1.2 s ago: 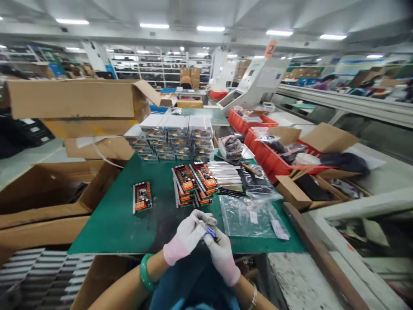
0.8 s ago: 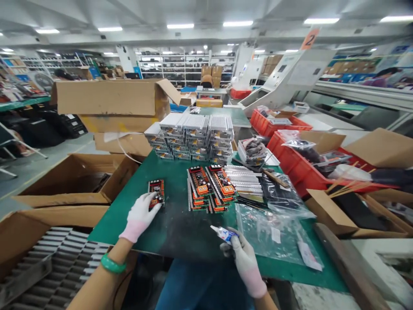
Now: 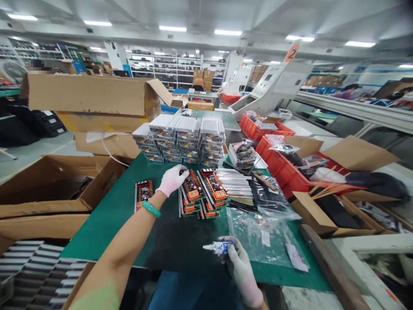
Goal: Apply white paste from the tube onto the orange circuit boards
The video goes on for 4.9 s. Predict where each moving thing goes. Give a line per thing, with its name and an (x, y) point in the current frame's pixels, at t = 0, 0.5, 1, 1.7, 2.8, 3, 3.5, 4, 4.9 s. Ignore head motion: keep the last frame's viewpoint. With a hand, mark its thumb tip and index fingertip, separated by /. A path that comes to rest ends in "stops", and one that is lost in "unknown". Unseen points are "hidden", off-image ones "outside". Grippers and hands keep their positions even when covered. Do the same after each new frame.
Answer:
white and blue paste tube: (219, 247) (232, 246) (228, 260) (224, 263) (209, 252) (208, 250) (208, 252) (218, 263) (233, 273)
orange circuit board: (191, 186) (183, 258) (194, 279) (196, 279) (194, 262) (194, 262) (194, 262) (195, 256) (195, 253)
left hand: (187, 172)/(186, 170) (178, 231)/(182, 227) (195, 259)/(199, 257) (198, 262)/(202, 261) (196, 271)/(196, 243) (196, 270)/(196, 243) (196, 269)/(194, 242) (200, 301)/(202, 255) (200, 293)/(197, 261)
right hand: (228, 243)/(222, 241) (241, 247)/(236, 239) (239, 267)/(235, 259) (232, 273)/(226, 264) (214, 257)/(208, 249) (211, 253)/(206, 247) (214, 255)/(209, 248) (226, 267)/(222, 259) (240, 276)/(237, 267)

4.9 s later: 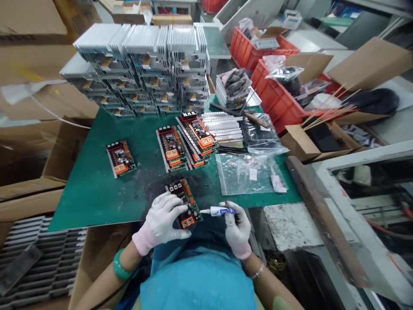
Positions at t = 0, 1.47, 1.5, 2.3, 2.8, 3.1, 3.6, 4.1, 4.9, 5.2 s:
white and blue paste tube: (219, 211) (227, 192) (226, 190) (219, 195) (219, 189) (222, 192) (215, 208) (222, 198) (196, 199) (193, 198)
orange circuit board: (184, 203) (158, 188) (151, 183) (108, 150) stops
orange circuit board: (170, 144) (170, 144) (170, 144) (170, 144) (161, 156) (186, 215) (190, 220) (190, 219) (186, 206) (186, 206)
left hand: (192, 231)/(186, 210) (163, 212)/(157, 208) (156, 206)/(149, 202) (157, 137)/(151, 127) (153, 140)/(153, 134) (184, 202)/(186, 200) (191, 211)/(193, 209) (190, 205)/(191, 201) (187, 214)/(184, 192) (186, 214)/(184, 191)
right hand: (226, 212)/(223, 206) (233, 191)/(232, 185) (231, 189)/(231, 182) (227, 185)/(220, 184) (227, 189)/(224, 182) (229, 194)/(226, 187) (223, 212)/(218, 209) (228, 201)/(228, 194) (202, 201)/(197, 197) (198, 200)/(192, 195)

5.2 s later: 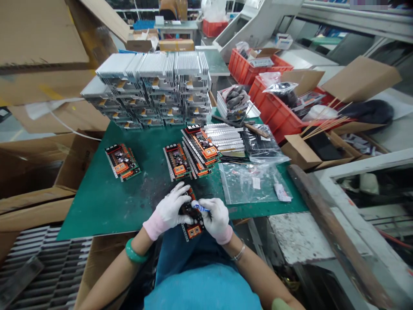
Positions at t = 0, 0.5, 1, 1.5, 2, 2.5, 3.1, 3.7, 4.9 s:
white and blue paste tube: (199, 207) (207, 207) (210, 214) (214, 211) (220, 230) (231, 222) (228, 201) (225, 194) (220, 203)
orange circuit board: (192, 215) (192, 216) (193, 213) (193, 212) (190, 211) (188, 207) (158, 193) (109, 156) (114, 152)
orange circuit board: (176, 160) (176, 160) (176, 160) (176, 160) (176, 160) (176, 160) (176, 160) (176, 160) (188, 229)
left hand: (192, 223)/(190, 200) (193, 221)/(189, 201) (201, 247)/(196, 213) (197, 245)/(192, 214) (198, 234)/(191, 230) (194, 233)/(189, 228) (163, 212)/(158, 209) (114, 166)/(107, 161) (186, 216)/(190, 213)
right hand: (204, 208)/(198, 203) (215, 210)/(210, 204) (216, 214)/(211, 210) (219, 212)/(214, 206) (228, 233)/(222, 227) (238, 224)/(235, 218) (233, 200)/(232, 196) (228, 194)/(230, 186) (226, 201)/(225, 198)

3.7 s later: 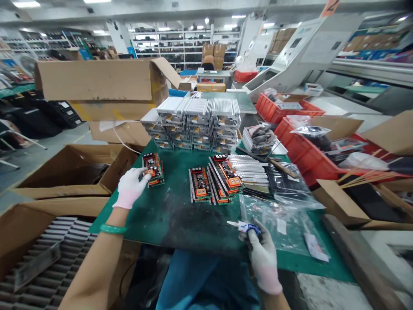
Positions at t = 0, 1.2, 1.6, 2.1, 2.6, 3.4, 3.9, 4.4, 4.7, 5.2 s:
white and blue paste tube: (247, 227) (242, 235) (238, 244) (238, 245) (235, 230) (227, 254) (223, 247) (228, 239) (219, 236) (215, 234)
orange circuit board: (199, 183) (205, 254) (208, 260) (211, 260) (207, 238) (206, 226) (206, 226) (207, 240) stops
left hand: (151, 175)/(146, 170) (205, 238)/(210, 236) (207, 242)/(212, 242) (211, 246)/(214, 244) (206, 221)/(206, 209) (225, 255)/(231, 245) (222, 255)/(227, 238) (209, 254)/(209, 223) (210, 253)/(208, 225) (209, 250)/(207, 225)
right hand: (250, 228)/(252, 220) (249, 234)/(248, 231) (243, 249)/(240, 245) (243, 248)/(241, 243) (238, 230)/(232, 227) (223, 241)/(220, 236) (232, 250)/(222, 241) (229, 245)/(230, 233) (223, 242)/(218, 231) (217, 238)/(212, 232)

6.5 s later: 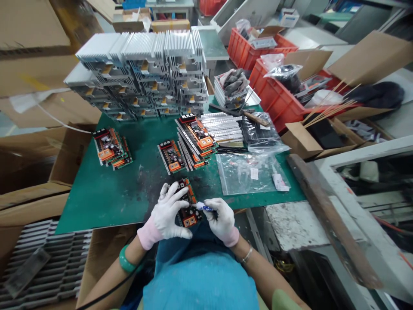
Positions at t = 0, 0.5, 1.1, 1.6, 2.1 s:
white and blue paste tube: (204, 208) (218, 219) (222, 214) (218, 207) (223, 191)
orange circuit board: (187, 204) (185, 204) (181, 202) (172, 197) (139, 154)
left hand: (193, 237)/(188, 205) (194, 227)/(188, 218) (191, 226)/(185, 223) (182, 219)/(177, 215) (143, 164)/(141, 159)
right hand: (206, 208)/(204, 204) (224, 221)/(220, 216) (226, 216)/(222, 212) (224, 206)/(221, 201) (226, 191)/(228, 184)

